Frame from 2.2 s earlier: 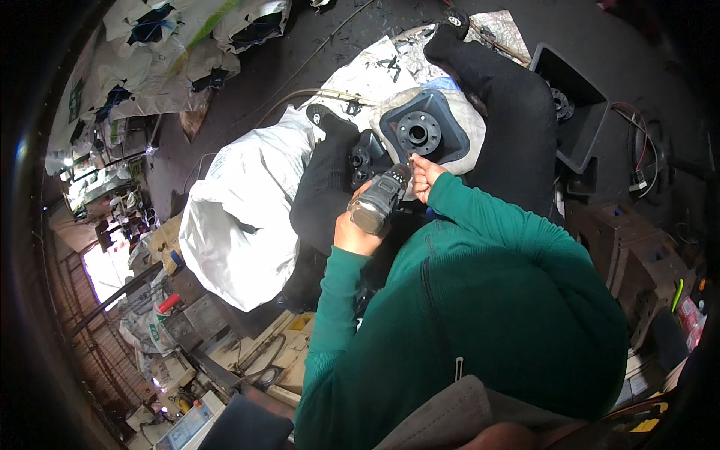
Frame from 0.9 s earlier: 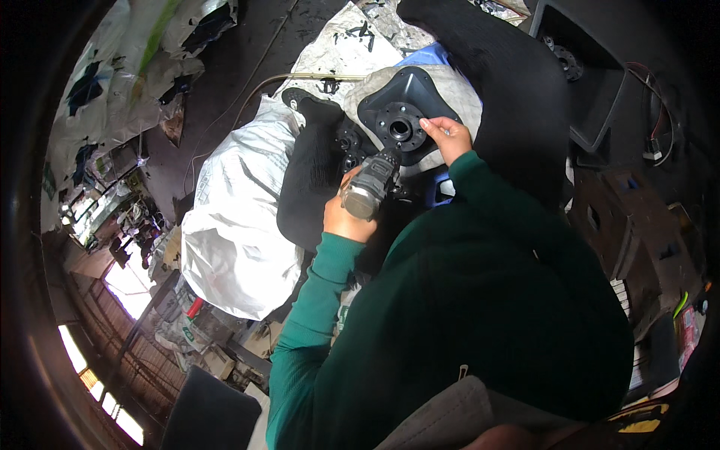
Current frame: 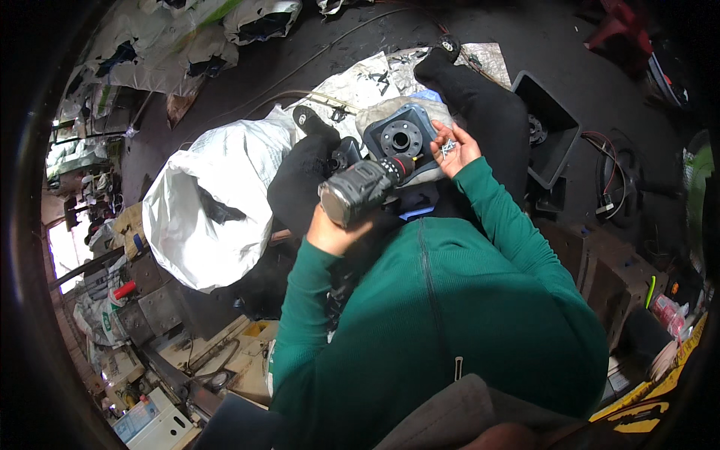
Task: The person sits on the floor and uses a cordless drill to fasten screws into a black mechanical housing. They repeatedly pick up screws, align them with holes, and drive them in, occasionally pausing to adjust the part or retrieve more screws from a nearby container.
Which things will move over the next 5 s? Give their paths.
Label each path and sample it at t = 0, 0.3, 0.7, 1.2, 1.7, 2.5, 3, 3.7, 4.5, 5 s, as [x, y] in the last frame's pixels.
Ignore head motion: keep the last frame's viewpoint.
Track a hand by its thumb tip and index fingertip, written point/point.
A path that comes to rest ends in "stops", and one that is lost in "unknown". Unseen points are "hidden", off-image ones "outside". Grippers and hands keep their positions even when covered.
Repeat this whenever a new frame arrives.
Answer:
gray cordless drill: [360, 189] [367, 195] [360, 194] [349, 190] [357, 182] [382, 168] [380, 169] [365, 252] [370, 245] [370, 245]
black horn housing with flange: [403, 137] [403, 137] [403, 137] [403, 137] [403, 137] [404, 140] [403, 138] [265, 193] hidden hidden
black square horn housing: hidden hidden hidden hidden hidden hidden hidden hidden [223, 185] [193, 224]
handful of silver screws: [447, 147] [433, 150] [430, 152] [427, 168] [433, 180] hidden hidden hidden hidden [407, 148]
left hand: [370, 224]/[357, 180] [380, 221]/[373, 176] [373, 218]/[370, 174] [362, 211]/[361, 165] [366, 197]/[366, 157] [389, 172]/[397, 136] [391, 178]/[391, 143] [386, 254]/[372, 225] [240, 200]/[237, 203] [179, 238]/[172, 238]
right hand: [451, 128]/[434, 124] [437, 133]/[420, 124] [436, 134]/[417, 129] [422, 148]/[414, 147] [428, 155]/[417, 163] [399, 168]/[404, 168] [400, 165]/[403, 167] [318, 207]/[310, 195] [351, 137]/[331, 141] [409, 135]/[384, 110]

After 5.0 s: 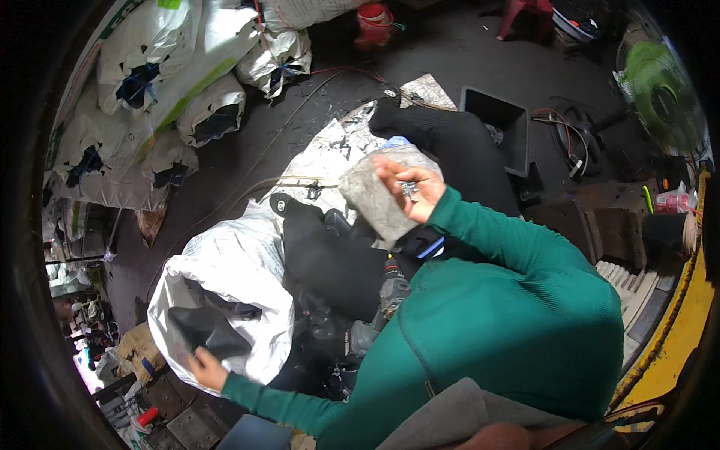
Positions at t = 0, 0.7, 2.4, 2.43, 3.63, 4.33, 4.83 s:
gray cordless drill: [388, 299] [388, 299] [388, 299] [388, 299] [397, 249] [366, 260] [357, 248]
black square horn housing: [207, 334] [388, 181] stops
round perforated flange: hidden [488, 139] [392, 185] stops
handful of silver screws: [408, 188] hidden [451, 191] [449, 191] [429, 198] [430, 204] [433, 205]
left hand: [198, 352]/[189, 353] [425, 203]/[413, 172] [380, 274]/[370, 248] [384, 297]/[375, 268] [417, 255]/[405, 220] [398, 269]/[369, 232] [380, 252]/[368, 221]
right hand: [406, 176]/[377, 161] [486, 138]/[488, 140] [447, 173]/[427, 175] [445, 173]/[425, 176] [426, 165]/[397, 187] [416, 193]/[402, 193] [416, 191]/[407, 197]

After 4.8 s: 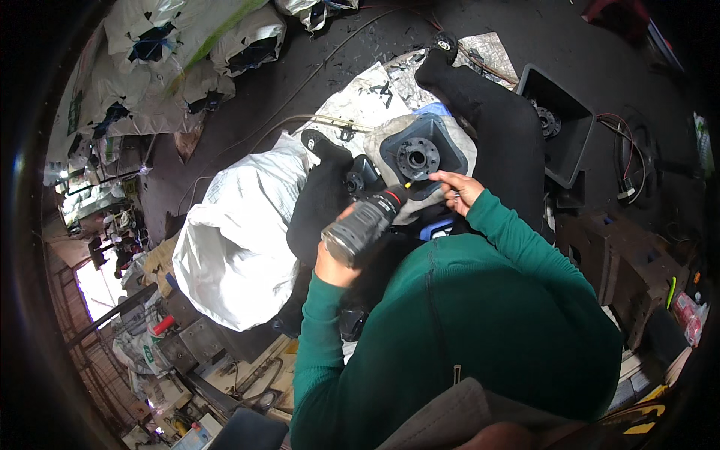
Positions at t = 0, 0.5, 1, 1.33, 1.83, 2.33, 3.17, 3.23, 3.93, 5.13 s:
gray cordless drill: [361, 225] [364, 183] [355, 176] [358, 171] [365, 170] [367, 163] [380, 232] [377, 233] [377, 230] [386, 192]
left hand: [376, 243]/[370, 211] [375, 203]/[363, 175] [368, 198]/[359, 173] [371, 193]/[365, 166] [366, 191]/[360, 172] [373, 187]/[365, 166] [396, 256]/[388, 223] [391, 256]/[383, 222] [385, 248]/[382, 215] [380, 216]/[378, 182]
right hand: [440, 175]/[430, 176] [426, 152]/[429, 156] [420, 149]/[425, 156] [419, 149]/[423, 156] [419, 157]/[428, 162] [424, 154]/[433, 157] [451, 162]/[423, 168] [449, 166]/[423, 171] [430, 177]/[422, 178] [430, 167]/[431, 172]

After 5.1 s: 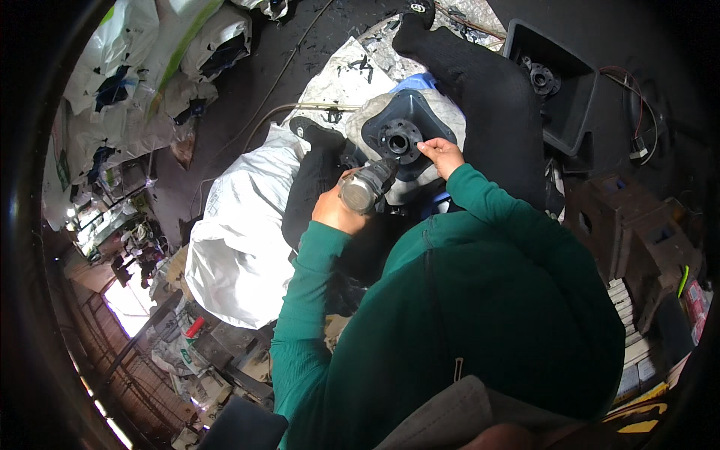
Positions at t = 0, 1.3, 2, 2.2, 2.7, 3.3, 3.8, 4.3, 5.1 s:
gray cordless drill: [368, 186] [390, 214] [367, 223] [364, 220] [365, 220] [374, 176] [376, 185] [376, 175] [367, 213]
left hand: [366, 211]/[359, 177] [404, 251]/[394, 219] [380, 259]/[378, 243] [376, 252]/[376, 238] [372, 245]/[371, 216] [378, 202]/[374, 165] [388, 194]/[384, 158] [385, 197]/[385, 167] [384, 258]/[379, 234]
right hand: [417, 145]/[420, 149] [450, 151]/[424, 163] [435, 172]/[424, 168] [433, 172]/[423, 168] [430, 167]/[419, 170] [422, 155]/[419, 155] [406, 159]/[410, 158] [409, 157]/[414, 159] [440, 176]/[432, 175]

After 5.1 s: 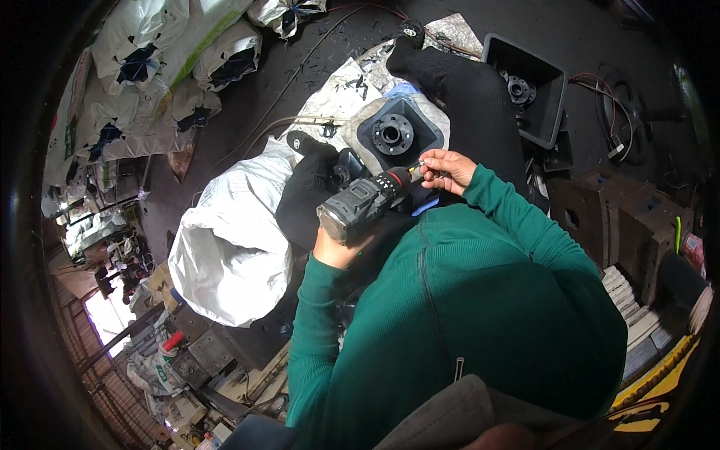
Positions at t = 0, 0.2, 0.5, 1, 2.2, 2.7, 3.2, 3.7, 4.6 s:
gray cordless drill: [359, 205] [357, 206] [359, 204] [348, 152] [361, 156] [388, 254] [380, 252] stops
black square horn housing: [399, 130] [399, 130] [399, 130] [399, 132] [396, 130] [263, 225] hidden hidden hidden
black square horn housing: hidden hidden hidden hidden hidden hidden hidden [234, 246] [398, 141]
round perforated flange: [391, 134] [391, 134] [391, 134] [392, 140] [392, 139] [290, 237] hidden hidden hidden
left hand: [376, 229]/[371, 203] [369, 227]/[369, 205] [369, 216]/[363, 187] [356, 168]/[349, 146] [364, 174]/[356, 144] [403, 254]/[382, 227] [279, 265]/[272, 256] [242, 237]/[240, 235] [364, 138]/[355, 130]
right hand: [428, 159]/[421, 160] [423, 160]/[416, 163] [415, 154]/[407, 156] [405, 136]/[410, 140] [398, 133]/[404, 133] [300, 225]/[294, 216] [330, 266]/[329, 257] [450, 67]/[440, 68] [516, 96]/[524, 102]

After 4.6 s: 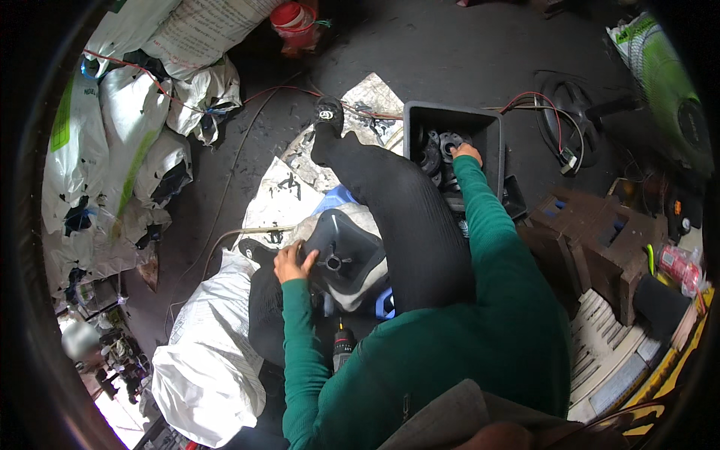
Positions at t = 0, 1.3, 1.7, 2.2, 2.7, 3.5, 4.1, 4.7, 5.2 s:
gray cordless drill: [343, 349] [334, 361] [305, 348] [324, 336] [319, 344] [316, 351] [292, 317] [284, 300] [277, 296]
round perforated flange: [450, 147] [337, 244] [328, 258] [322, 266] [322, 266] [322, 266] [335, 257] [326, 262] [326, 261]
handful of silver screws: hidden hidden [348, 235] [354, 277] [351, 282] [350, 289] hidden hidden hidden
left hand: [307, 254]/[297, 247] [340, 384]/[311, 364] [322, 371]/[283, 350] [336, 358]/[305, 332] [323, 360]/[302, 341] [317, 368]/[304, 348] [298, 342]/[282, 320] [292, 325]/[278, 302] [291, 319]/[277, 299]
right hand: [452, 149]/[461, 150] [340, 246]/[345, 231] [329, 235]/[323, 234] [343, 268]/[324, 256] [338, 269]/[327, 258] [334, 277]/[325, 266] [352, 243]/[357, 244] [331, 251]/[338, 255] [330, 249]/[339, 254]

